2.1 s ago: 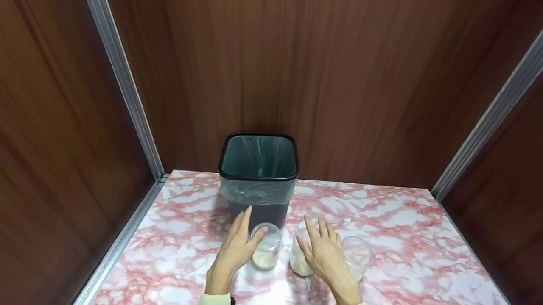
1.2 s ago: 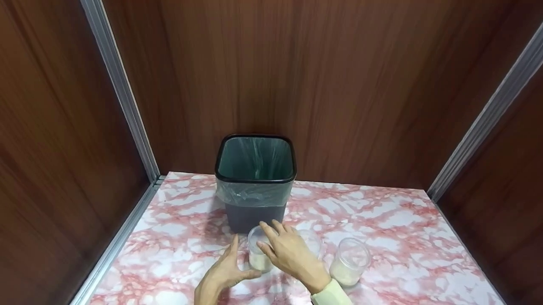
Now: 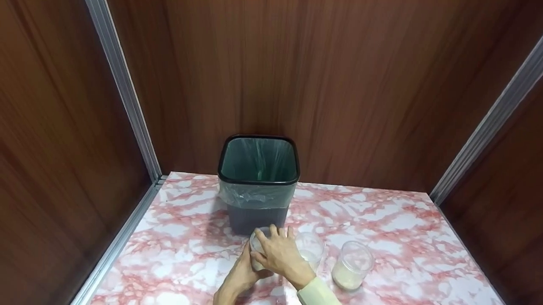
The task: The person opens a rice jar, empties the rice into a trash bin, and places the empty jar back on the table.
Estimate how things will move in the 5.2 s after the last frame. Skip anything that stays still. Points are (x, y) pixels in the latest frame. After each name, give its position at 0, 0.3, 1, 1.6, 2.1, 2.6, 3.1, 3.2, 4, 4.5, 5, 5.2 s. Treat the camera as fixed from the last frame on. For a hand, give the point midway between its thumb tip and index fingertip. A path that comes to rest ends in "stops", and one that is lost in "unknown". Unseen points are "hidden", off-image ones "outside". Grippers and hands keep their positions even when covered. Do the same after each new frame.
clear plastic jar: (260, 253) (260, 252) (258, 249) (262, 249) (269, 256) (273, 265) (275, 266) (276, 267) (282, 268) stops
clear round jar lid: (264, 241) (264, 240) (262, 237) (268, 239) (277, 246) (284, 253) (286, 255) (287, 256) (293, 261) stops
left hand: (266, 250) (266, 246) (265, 245) (270, 246) (275, 253) (284, 257) (282, 263) (285, 263) (290, 267) stops
right hand: (258, 238) (258, 238) (256, 234) (263, 236) (281, 234) (278, 245) (278, 251) (278, 249) (283, 255) stops

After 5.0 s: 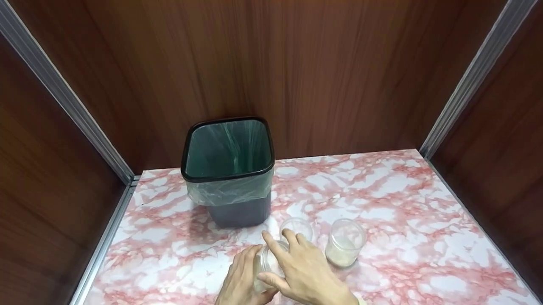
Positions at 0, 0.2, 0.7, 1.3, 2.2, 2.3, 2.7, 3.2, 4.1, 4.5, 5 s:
clear plastic jar: (266, 270) (265, 270) (264, 272) (262, 274) (223, 246) (216, 239) (187, 217) (164, 181) (163, 163) (167, 161) (172, 160)
clear round jar lid: (276, 263) (275, 264) (275, 266) (275, 268) (289, 285) (291, 292) (297, 294) (302, 296) stops
left hand: (275, 264) (274, 265) (272, 264) (272, 267) (230, 243) (222, 237) (192, 216) (169, 181) (167, 163) (170, 159) (180, 159)
right hand: (266, 250) (265, 251) (263, 264) (264, 261) (279, 277) (281, 282) (289, 293) (292, 297) (300, 295) (303, 293) (305, 294)

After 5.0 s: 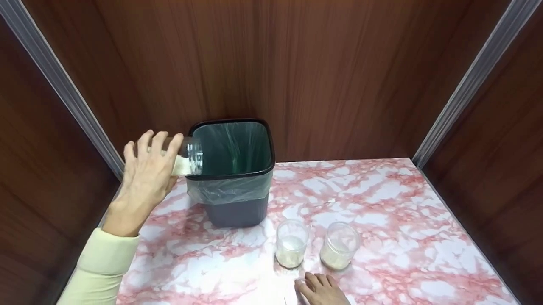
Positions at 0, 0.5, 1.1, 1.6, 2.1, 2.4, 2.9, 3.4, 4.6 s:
clear plastic jar: (175, 157) (176, 156) (176, 155) (179, 152) (182, 151) (185, 150) (184, 147) hidden (188, 142)
left hand: (183, 156) (184, 153) (184, 153) (186, 152) (188, 152) (192, 154) (195, 153) unknown

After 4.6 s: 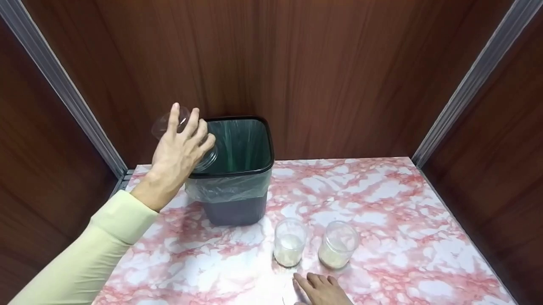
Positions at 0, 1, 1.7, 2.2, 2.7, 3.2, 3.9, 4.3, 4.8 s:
clear plastic jar: (185, 140) (168, 167) (188, 234) (188, 250) (186, 261) stops
clear plastic jar: (289, 242) (289, 242) (289, 242) (289, 242) (289, 242) (289, 242) (286, 245) (270, 268) (268, 281)
clear round jar lid: (291, 231) (291, 231) (291, 231) (291, 231) (291, 231) (291, 231) (291, 233) (281, 254) (276, 269)
left hand: (198, 150) (174, 169) (194, 232) (193, 249) (191, 258) (186, 254) (227, 265) (268, 274) (273, 276)
right hand: (299, 287) (309, 260) (305, 255) (303, 243) (296, 240) (281, 232) (281, 229) (274, 247) (264, 265)

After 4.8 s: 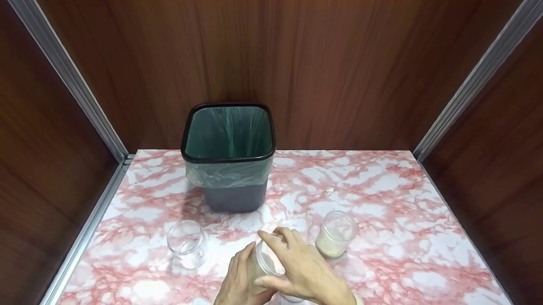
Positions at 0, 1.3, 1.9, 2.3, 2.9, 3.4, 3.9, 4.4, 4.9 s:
clear plastic jar: (266, 266) (261, 272) (261, 278) (256, 268) (256, 274) (256, 274) (247, 263) (225, 247) (185, 215)
clear round jar lid: (274, 255) (279, 266) (273, 272) (276, 262) (270, 266) (274, 266) (282, 251) (300, 258) (323, 272)
left hand: (271, 262) (271, 266) (267, 275) (260, 264) (260, 267) (261, 266) (248, 261) (228, 246) (186, 214)
right hand: (262, 250) (269, 248) (264, 273) (269, 245) (265, 260) (262, 254) (274, 241) (292, 248) (314, 263)

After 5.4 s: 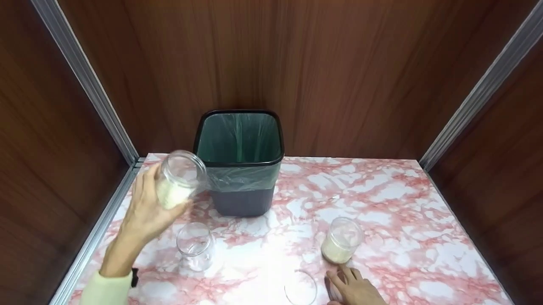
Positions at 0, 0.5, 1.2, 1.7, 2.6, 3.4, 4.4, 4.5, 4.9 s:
clear plastic jar: (178, 180) (176, 160) (182, 145) (187, 140) (187, 142) (189, 141) (193, 141) stops
left hand: (179, 182) (177, 163) (183, 145) (186, 137) (190, 138) (191, 138) (195, 139) stops

